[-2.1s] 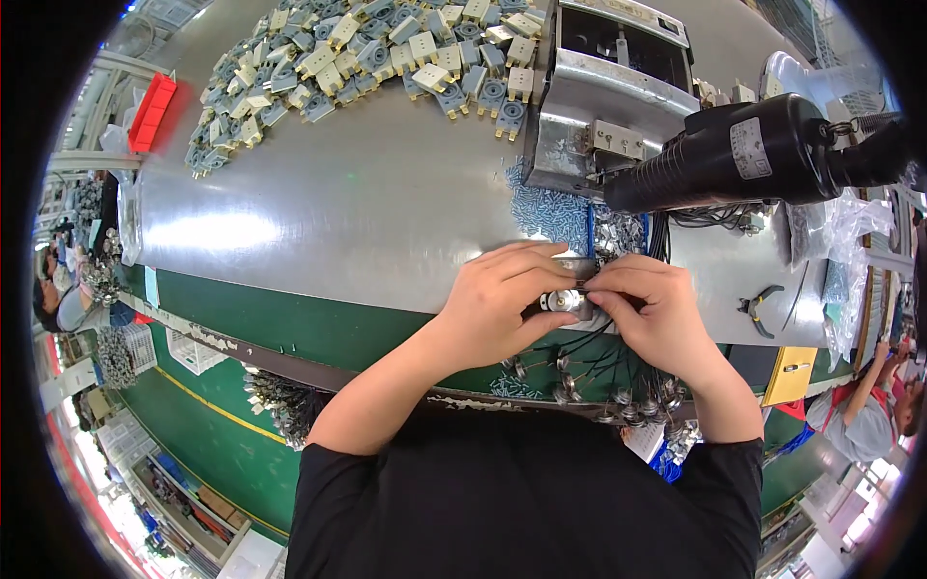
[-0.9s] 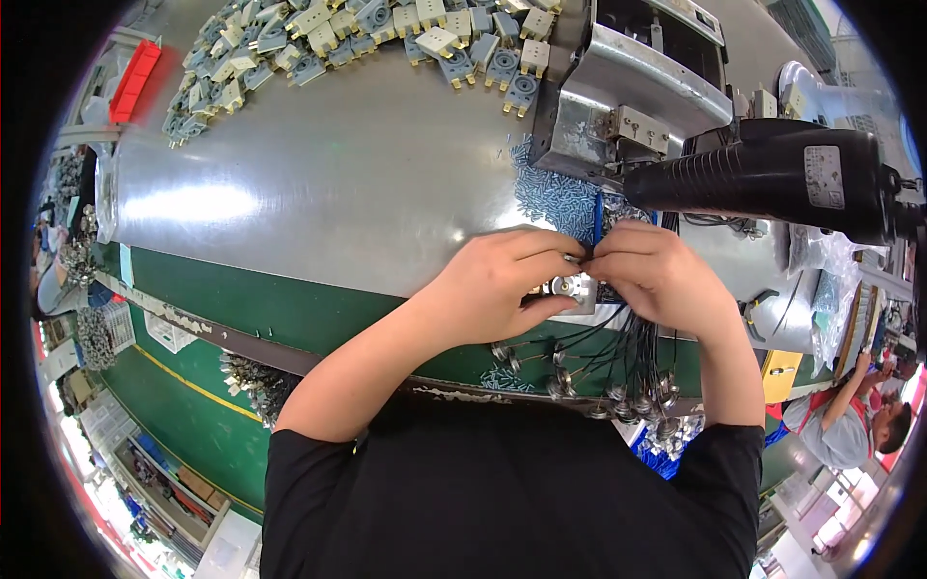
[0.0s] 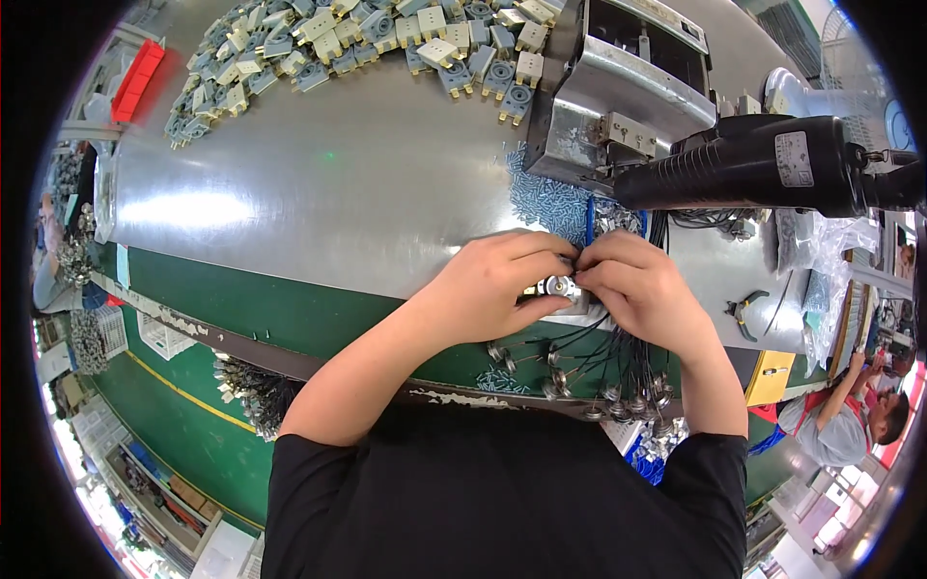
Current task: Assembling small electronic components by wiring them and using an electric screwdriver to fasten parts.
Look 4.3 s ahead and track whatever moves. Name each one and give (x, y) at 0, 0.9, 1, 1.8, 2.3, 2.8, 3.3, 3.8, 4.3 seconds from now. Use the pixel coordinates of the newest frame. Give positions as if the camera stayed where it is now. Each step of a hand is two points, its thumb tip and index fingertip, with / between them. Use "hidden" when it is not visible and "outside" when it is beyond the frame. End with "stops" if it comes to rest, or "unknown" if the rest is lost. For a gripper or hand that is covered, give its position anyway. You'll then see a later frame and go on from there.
black electric screwdriver: (746, 166) (746, 166) (746, 166) (758, 181) (802, 147) (786, 131) (778, 193) (731, 318) (730, 325)
small thermostat component with metal disc and wire: (556, 288) (557, 290) (554, 290) (560, 286) (567, 287) (566, 287) (566, 289) (575, 289) (576, 289)
right hand: (593, 283)/(588, 277) (582, 282)/(582, 268) (582, 282)/(582, 267) (813, 245)/(711, 80) (894, 263)/(816, 57) (887, 253)/(792, 46) (889, 304)/(759, 67) (805, 446)/(768, 197) (789, 454)/(763, 215)

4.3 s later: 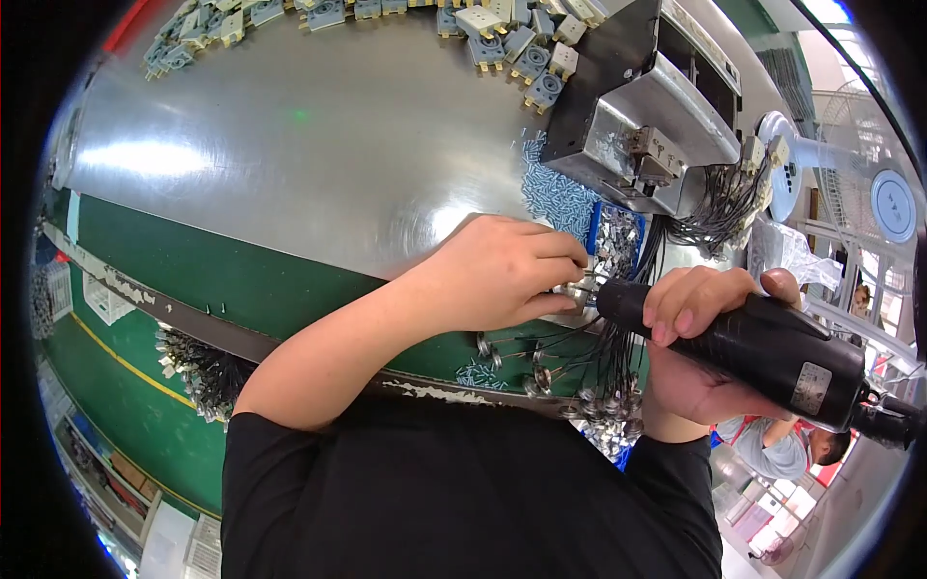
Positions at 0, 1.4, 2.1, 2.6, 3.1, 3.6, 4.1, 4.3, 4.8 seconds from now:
black electric screwdriver: (746, 343) (805, 215) (788, 196) (773, 299) (731, 325) (713, 360) (710, 361) (700, 374) (706, 366)
left hand: (568, 306)/(566, 279) (552, 304)/(566, 281) (553, 304)/(565, 281) (565, 302)/(570, 274) (562, 306)/(566, 275) (550, 299)/(575, 273) stops
right hand: (785, 451)/(783, 255) (868, 331)/(848, 141) (857, 293)/(805, 122) (854, 400)/(809, 156) (779, 451)/(760, 208) (736, 454)/(715, 307) (721, 417)/(698, 319) (730, 495)/(715, 300) (670, 447)/(685, 329)

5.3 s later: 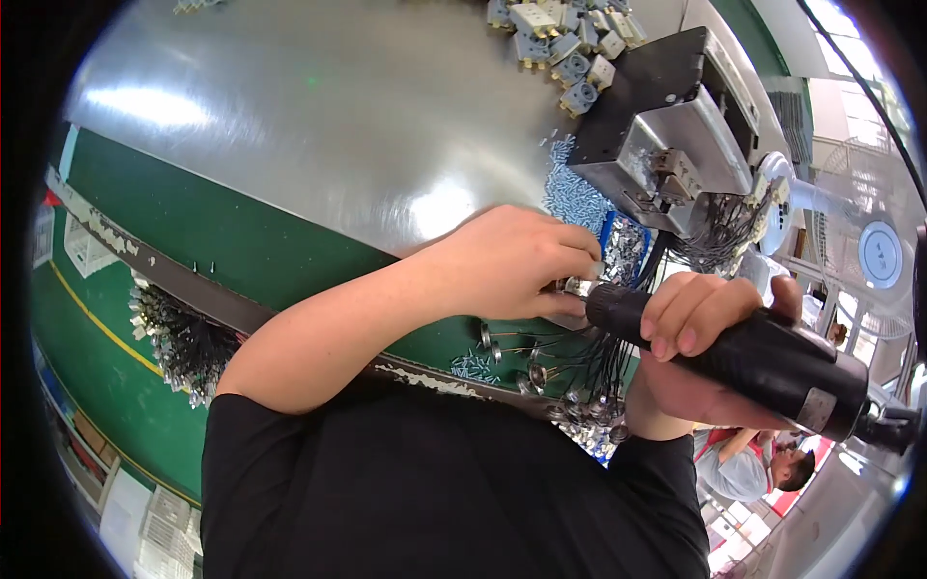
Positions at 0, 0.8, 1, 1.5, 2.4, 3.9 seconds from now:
black electric screwdriver: (739, 350) (780, 342) (792, 325) (824, 254) (806, 239) (703, 372)
small thermostat component with metal disc and wire: (574, 287) (572, 286) (572, 286) (550, 284) (560, 286) (575, 288)
left hand: (565, 306)/(584, 275) (522, 391)/(541, 365) (562, 337)/(592, 287) (558, 304)/(572, 276) stops
right hand: (778, 464)/(808, 258) (829, 447)/(859, 288) (844, 427)/(864, 259) (865, 350)/(861, 187) (858, 344)/(830, 165) (727, 493)/(716, 340)

